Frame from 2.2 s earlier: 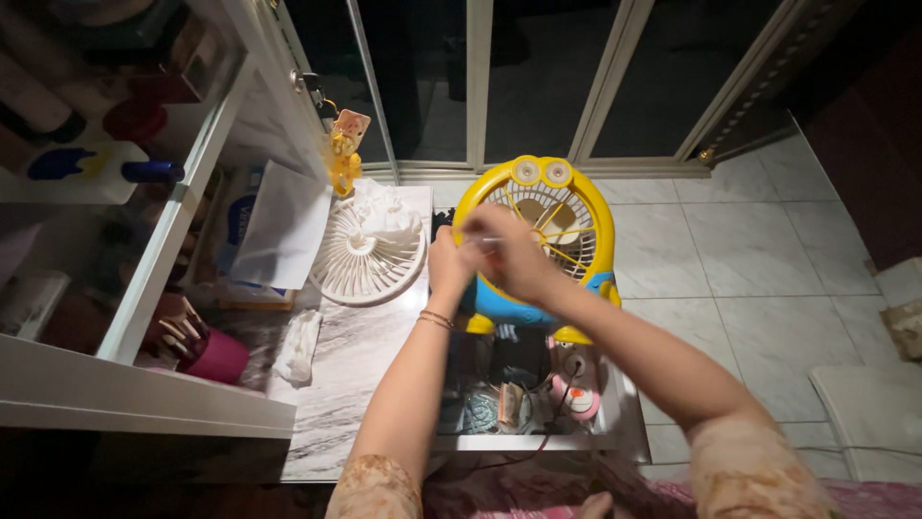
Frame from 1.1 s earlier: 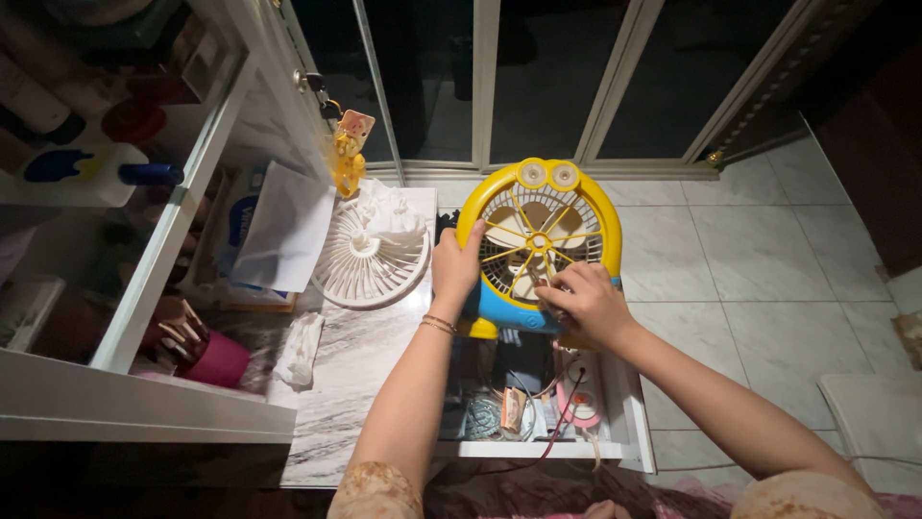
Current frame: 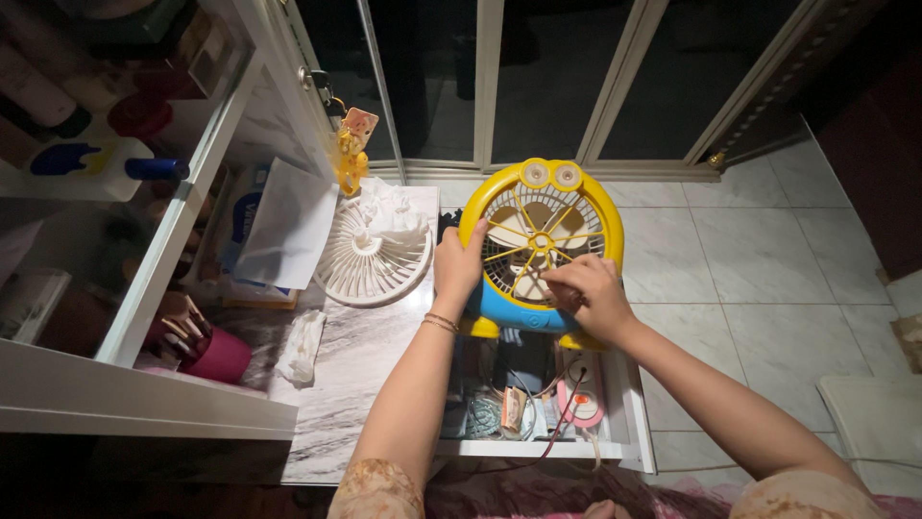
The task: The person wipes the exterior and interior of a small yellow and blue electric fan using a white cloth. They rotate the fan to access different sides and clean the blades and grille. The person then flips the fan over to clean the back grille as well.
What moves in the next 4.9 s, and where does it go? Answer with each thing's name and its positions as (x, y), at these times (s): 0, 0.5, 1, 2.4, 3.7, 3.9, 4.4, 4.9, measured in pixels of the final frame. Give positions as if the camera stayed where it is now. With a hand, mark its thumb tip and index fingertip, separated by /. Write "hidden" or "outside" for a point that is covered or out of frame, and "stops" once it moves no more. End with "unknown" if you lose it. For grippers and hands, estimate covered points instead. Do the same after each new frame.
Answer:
screwdriver with reddish-brown handle: (562, 290) (566, 288) (567, 287) (590, 266) (607, 259) stops
left hand: (483, 222)/(466, 240) (483, 222)/(467, 240) (484, 222)/(467, 241) (485, 222)/(467, 240) (525, 272)/(520, 271) (545, 236)/(545, 266) (547, 234)/(528, 271) (535, 254)/(520, 268)
right hand: (549, 297)/(546, 278) (548, 295)/(547, 275) (552, 297)/(551, 278) (562, 264)/(571, 247) (568, 265)/(576, 262) stops

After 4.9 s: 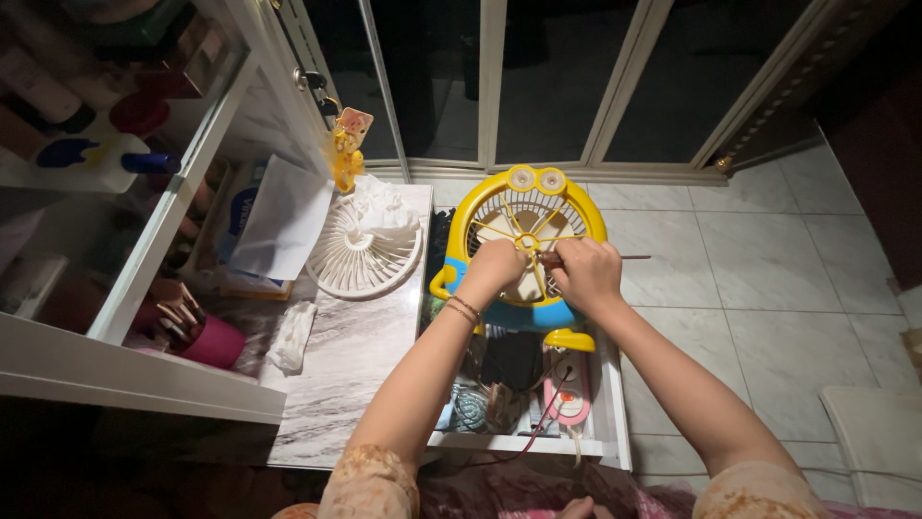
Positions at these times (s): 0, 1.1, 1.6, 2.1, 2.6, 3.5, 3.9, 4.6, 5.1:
left hand: (525, 253)/(510, 267) (495, 240)/(480, 216) (497, 235)/(497, 216) (497, 235)/(498, 220) (495, 234)/(497, 221) (485, 228)/(490, 222) (488, 229)/(478, 229) (394, 214)/(389, 213) (410, 213)/(389, 206)

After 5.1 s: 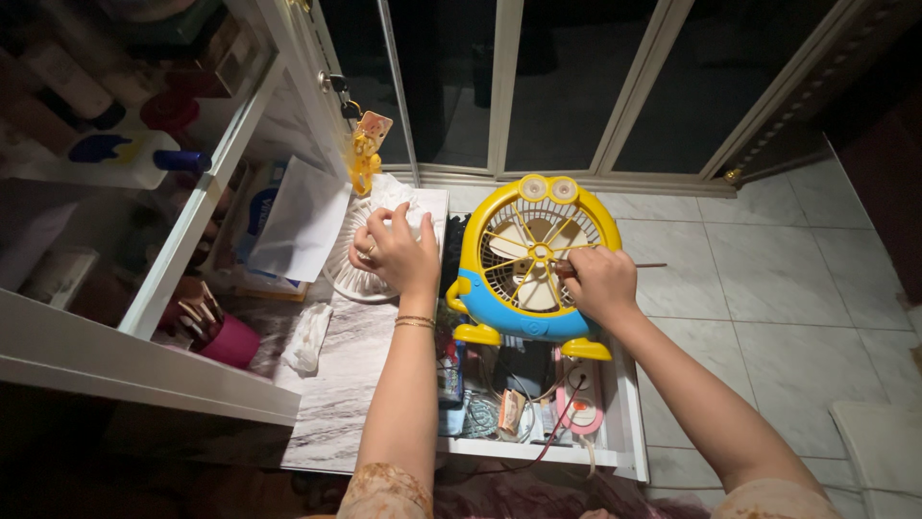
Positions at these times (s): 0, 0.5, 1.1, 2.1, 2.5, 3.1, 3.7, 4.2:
screwdriver with reddish-brown handle: (606, 267) (605, 266) (591, 261) (537, 310) (539, 310) (544, 311) (545, 313) (551, 307)
left hand: (428, 219)/(407, 211) (525, 271)/(511, 238) (512, 265)/(506, 261) stops
right hand: (564, 273)/(572, 271) (566, 277)/(573, 271) (579, 261)/(592, 254) (540, 331)/(531, 303) (543, 332)/(532, 304) (548, 326)/(536, 299) (544, 322)/(537, 299) (542, 314)/(540, 295)

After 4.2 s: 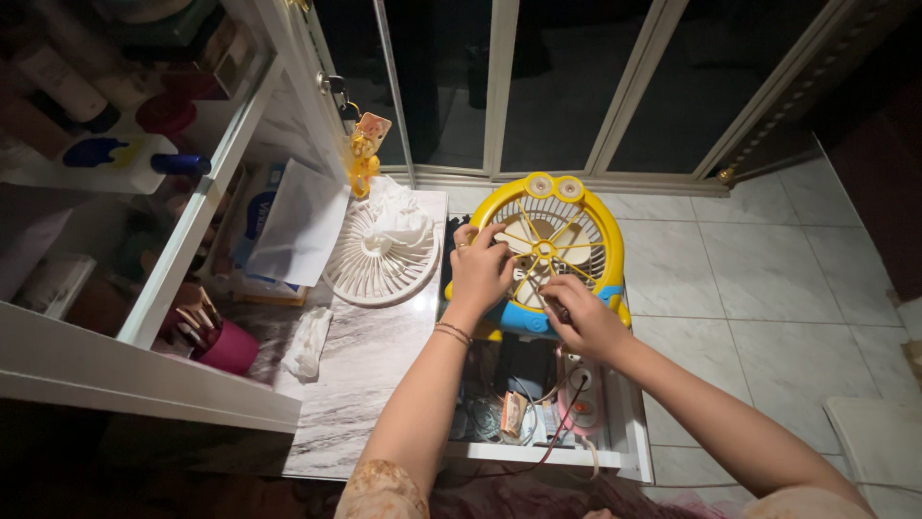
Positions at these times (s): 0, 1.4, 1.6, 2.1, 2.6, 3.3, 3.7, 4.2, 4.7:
screwdriver with reddish-brown handle: (555, 306) (569, 304) (569, 307) (576, 298) (590, 297) (591, 300) (558, 268) (459, 287) (376, 304)
right hand: (546, 313)/(544, 294) (571, 312)/(569, 296) (569, 318)/(566, 300) (572, 305)/(571, 289) (582, 299)/(583, 283) (583, 301)/(583, 291) (545, 268)/(538, 253) (376, 330)/(370, 302) (392, 270)/(377, 246)

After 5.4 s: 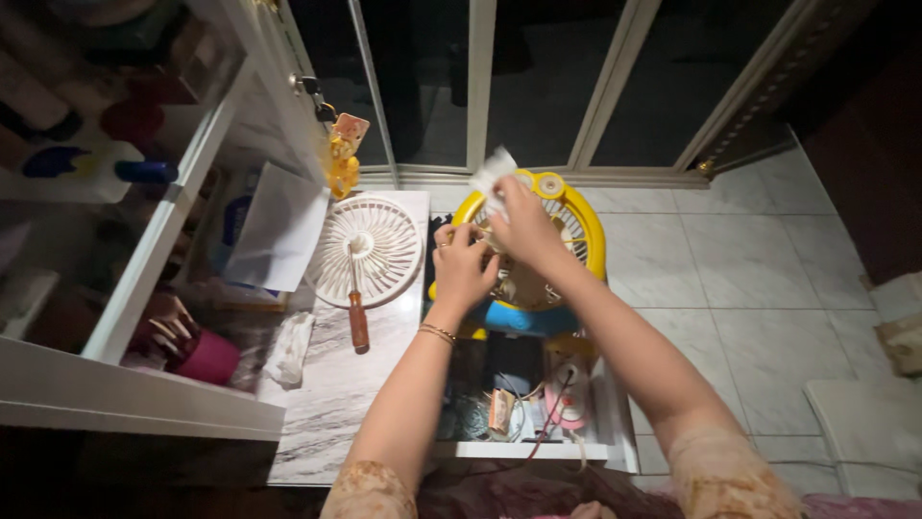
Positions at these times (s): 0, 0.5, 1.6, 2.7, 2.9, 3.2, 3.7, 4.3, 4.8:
yellow and blue electric fan: (526, 254) (528, 258) (528, 270) (539, 257) (541, 260) (535, 266) (524, 270) (520, 298) (569, 301)
crumpled white cloth: (494, 176) (527, 222) (594, 221) (606, 196) (597, 201) (583, 209) (557, 210) (543, 247) (617, 234)
left hand: (496, 264)/(489, 260) (498, 261)/(488, 248) (471, 236)/(463, 217) (485, 238)/(471, 212) (487, 236)/(473, 212) (479, 233)/(473, 215) (471, 219)/(459, 208) (523, 223)/(525, 214) (587, 234)/(593, 246)
right hand: (497, 216)/(499, 194) (532, 250)/(533, 241) (575, 243)/(591, 237) (575, 235)/(608, 217) (569, 240)/(602, 217) (558, 252)/(590, 221) (540, 255)/(569, 223) (575, 266)/(569, 256) (623, 269)/(622, 232)

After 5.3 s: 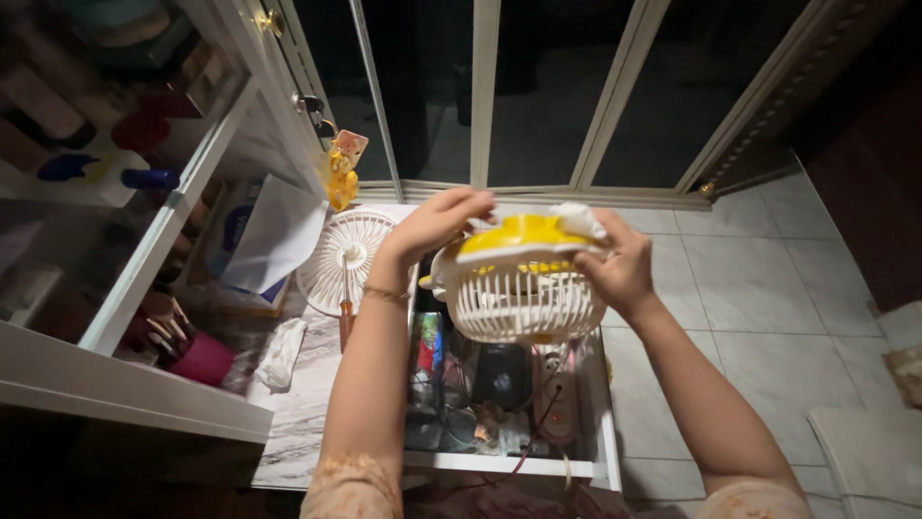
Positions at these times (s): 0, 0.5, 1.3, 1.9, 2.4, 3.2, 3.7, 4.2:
yellow and blue electric fan: (521, 281) (518, 253) stops
crumpled white cloth: (581, 221) (571, 170) (562, 187) (522, 211) (501, 207) (511, 218) (516, 224) (555, 157)
left hand: (484, 197)/(493, 210) (448, 219)/(454, 213) (435, 222)/(444, 238) (440, 223)/(448, 243) (438, 222)/(447, 239) stops
right hand: (567, 247)/(578, 213) (557, 193)/(564, 182) (562, 179)/(561, 176) (516, 243)/(519, 226) (516, 237)/(515, 219) (471, 257)/(458, 223) (527, 225)/(511, 203) (572, 168)/(568, 161)

